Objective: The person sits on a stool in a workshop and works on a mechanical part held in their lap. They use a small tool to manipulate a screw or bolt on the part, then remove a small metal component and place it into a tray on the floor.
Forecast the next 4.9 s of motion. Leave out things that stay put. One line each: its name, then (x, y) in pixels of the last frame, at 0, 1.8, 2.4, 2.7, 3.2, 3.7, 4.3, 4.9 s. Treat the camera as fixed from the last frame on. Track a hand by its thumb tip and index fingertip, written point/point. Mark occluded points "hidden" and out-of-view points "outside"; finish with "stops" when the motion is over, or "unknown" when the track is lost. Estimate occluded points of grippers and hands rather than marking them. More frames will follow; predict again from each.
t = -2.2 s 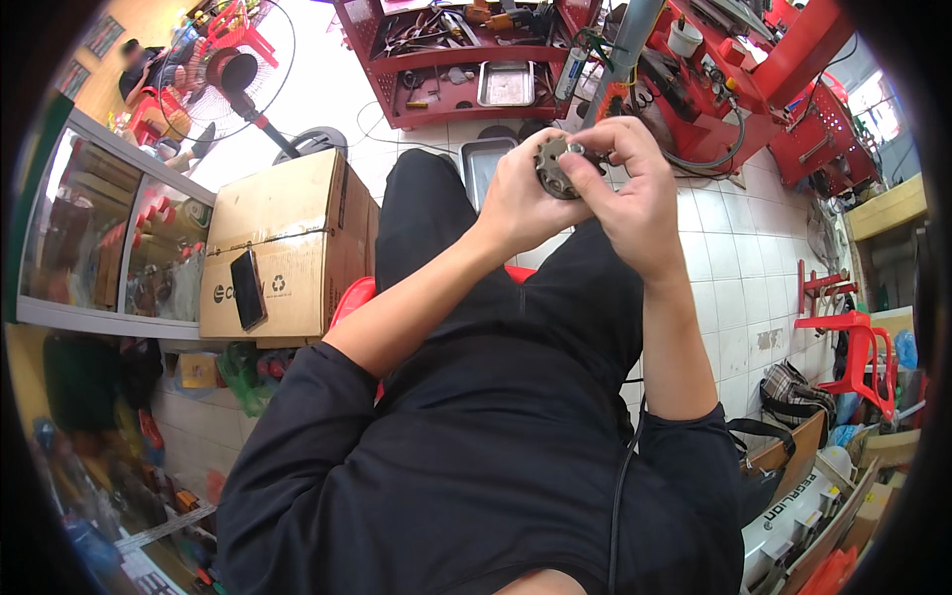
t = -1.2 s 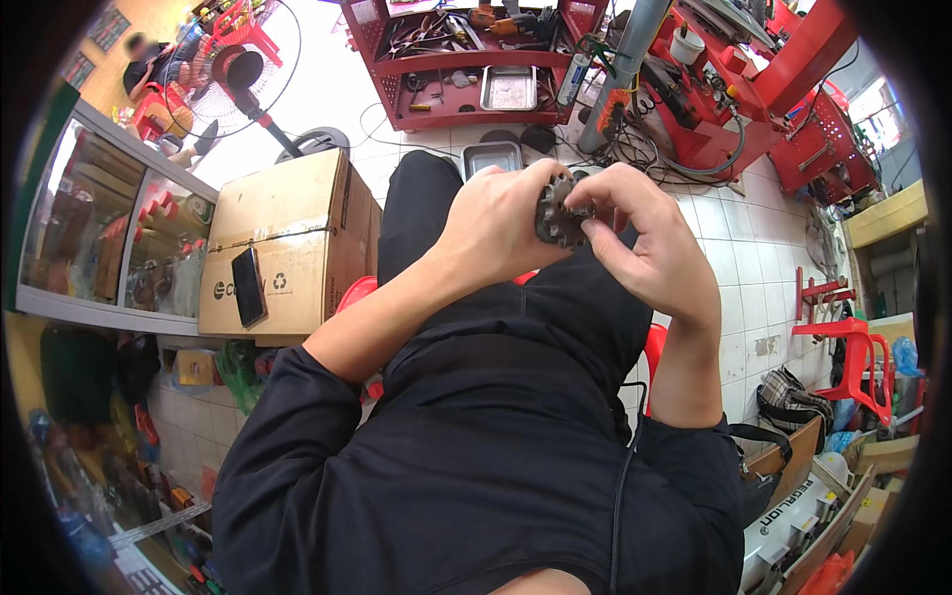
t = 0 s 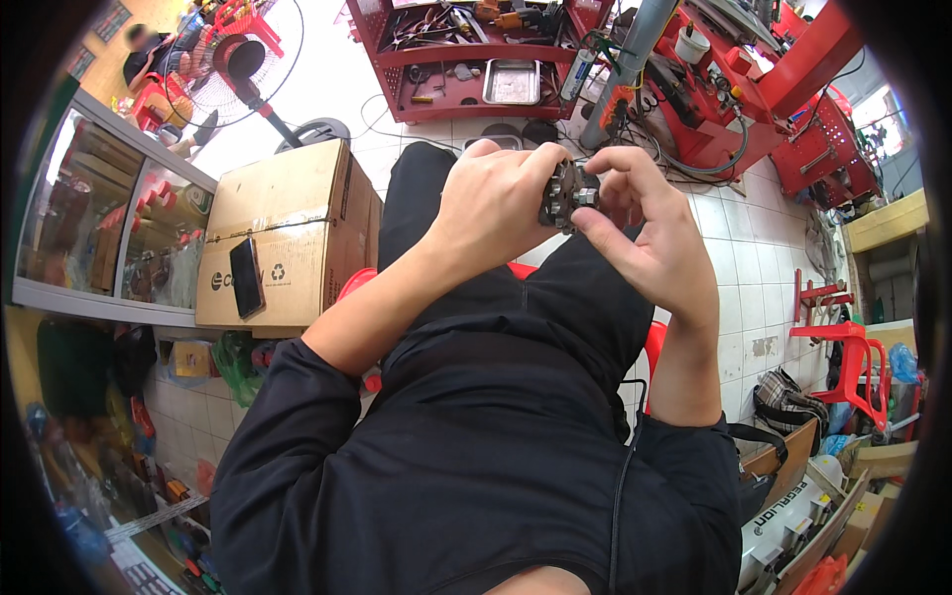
metal camshaft with sprocket: (561, 195) (561, 198) (585, 203) (586, 208) (595, 206) (594, 205) (582, 220) (582, 216)
left hand: (563, 215)/(566, 161) (563, 224)/(568, 169) (566, 218)/(563, 129) (568, 184)/(576, 145) (567, 209)/(577, 167) (557, 203)/(563, 195) (482, 94)/(480, 88) (606, 266)/(607, 173)
right hand: (587, 211)/(596, 188) (574, 204)/(602, 206) (591, 190)/(621, 196) (601, 184)/(629, 192) (604, 183)/(633, 192) (607, 182)/(639, 193) (598, 194)/(627, 199) (590, 200)/(615, 194)

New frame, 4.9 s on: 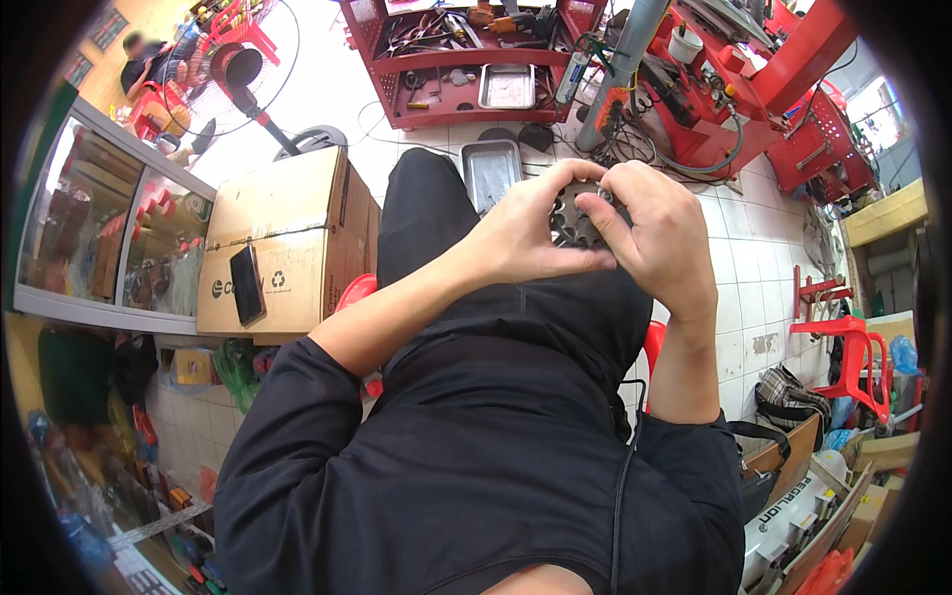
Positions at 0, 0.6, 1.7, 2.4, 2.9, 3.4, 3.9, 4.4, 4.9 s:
metal camshaft with sprocket: (577, 217) (554, 181) (550, 190) (552, 192) (558, 190) (567, 186) (586, 173) (597, 184) (597, 189)
long silver bolt: hidden (549, 145) hidden (537, 150) (535, 146) (527, 164) (549, 164) (555, 171) (560, 172)
left hand: (601, 265)/(601, 174) (577, 187)/(567, 140) (543, 140)/(547, 112) (535, 145)/(545, 117) (532, 152)/(547, 133) (527, 178)/(532, 156) (529, 176)/(526, 155) (526, 188)/(532, 168) (537, 187)/(534, 166)
right hand: (584, 200)/(608, 195) (533, 236)/(527, 193) (525, 220)/(525, 196) (528, 227)/(526, 194) (533, 226)/(530, 195) (559, 213)/(573, 171) (600, 188)/(608, 150) (609, 212)/(610, 158) (608, 208)/(611, 165)

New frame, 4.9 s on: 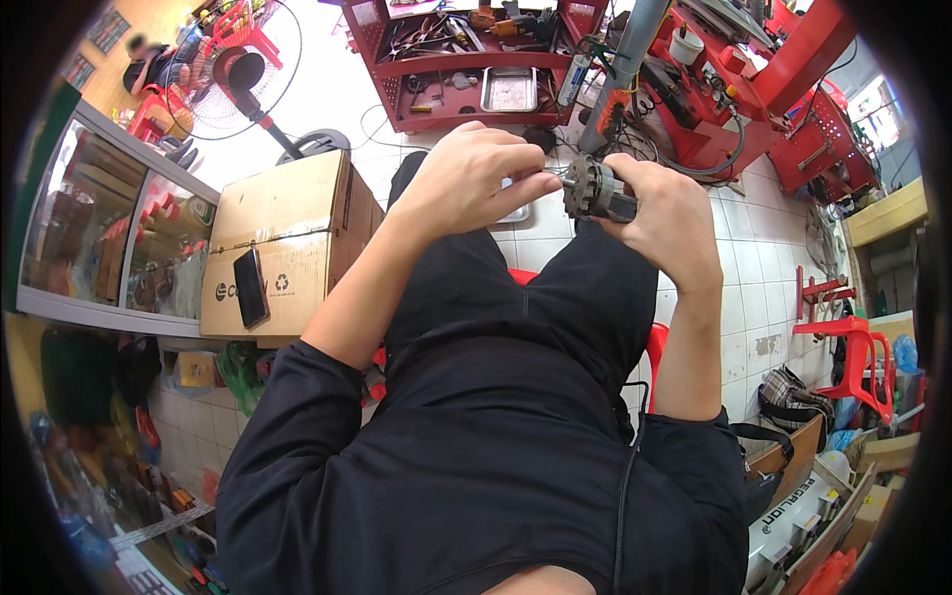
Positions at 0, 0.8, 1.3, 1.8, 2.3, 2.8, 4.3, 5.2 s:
left hand: (538, 191)/(536, 170) (530, 182)/(525, 168) (551, 184)/(551, 164) (539, 190)/(537, 160) (550, 170)/(542, 163) (541, 184)/(540, 156) (549, 182)/(546, 159) (545, 190)/(543, 162)

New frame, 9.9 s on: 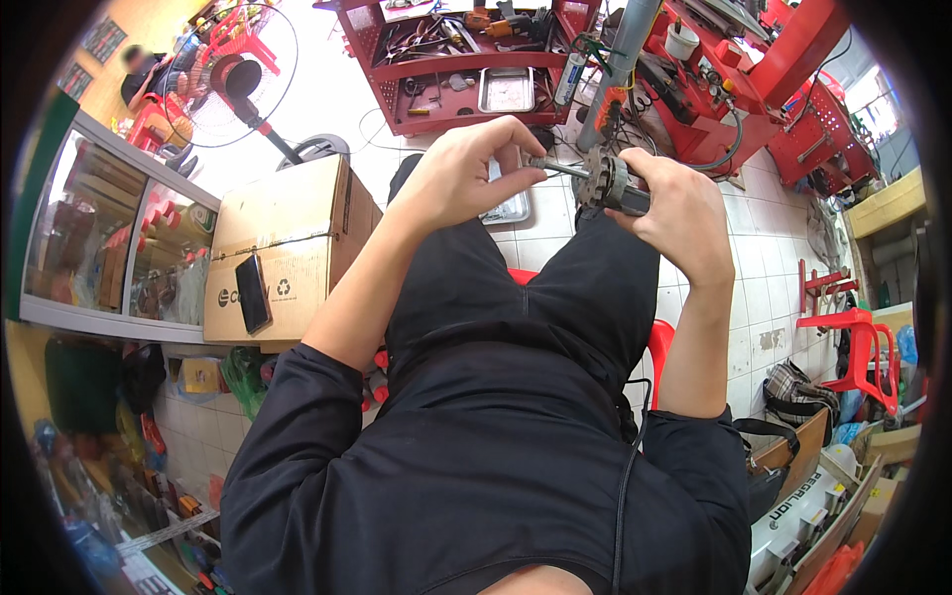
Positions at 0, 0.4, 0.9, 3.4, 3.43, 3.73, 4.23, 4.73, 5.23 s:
left hand: (539, 181)/(531, 148) (536, 175)/(532, 152) (528, 171)/(523, 147) (531, 169)/(529, 153) (525, 167)/(526, 147) (531, 178)/(525, 153) stops

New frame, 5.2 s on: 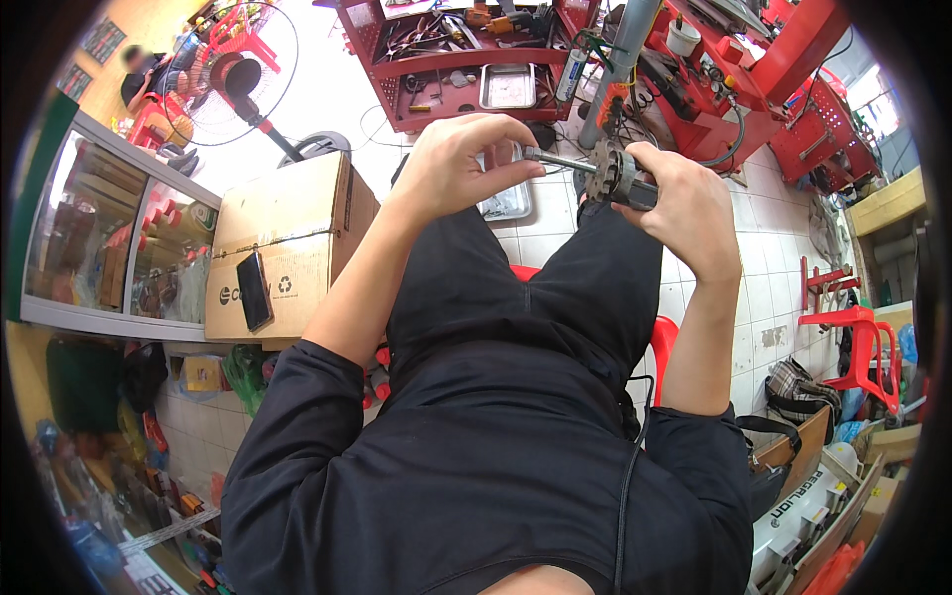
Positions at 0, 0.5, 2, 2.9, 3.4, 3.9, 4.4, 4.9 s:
left hand: (535, 173)/(528, 145) (530, 170)/(530, 145) (523, 164)/(528, 142) (520, 166)/(529, 146) (521, 162)/(532, 141) (524, 159)/(534, 142) stops

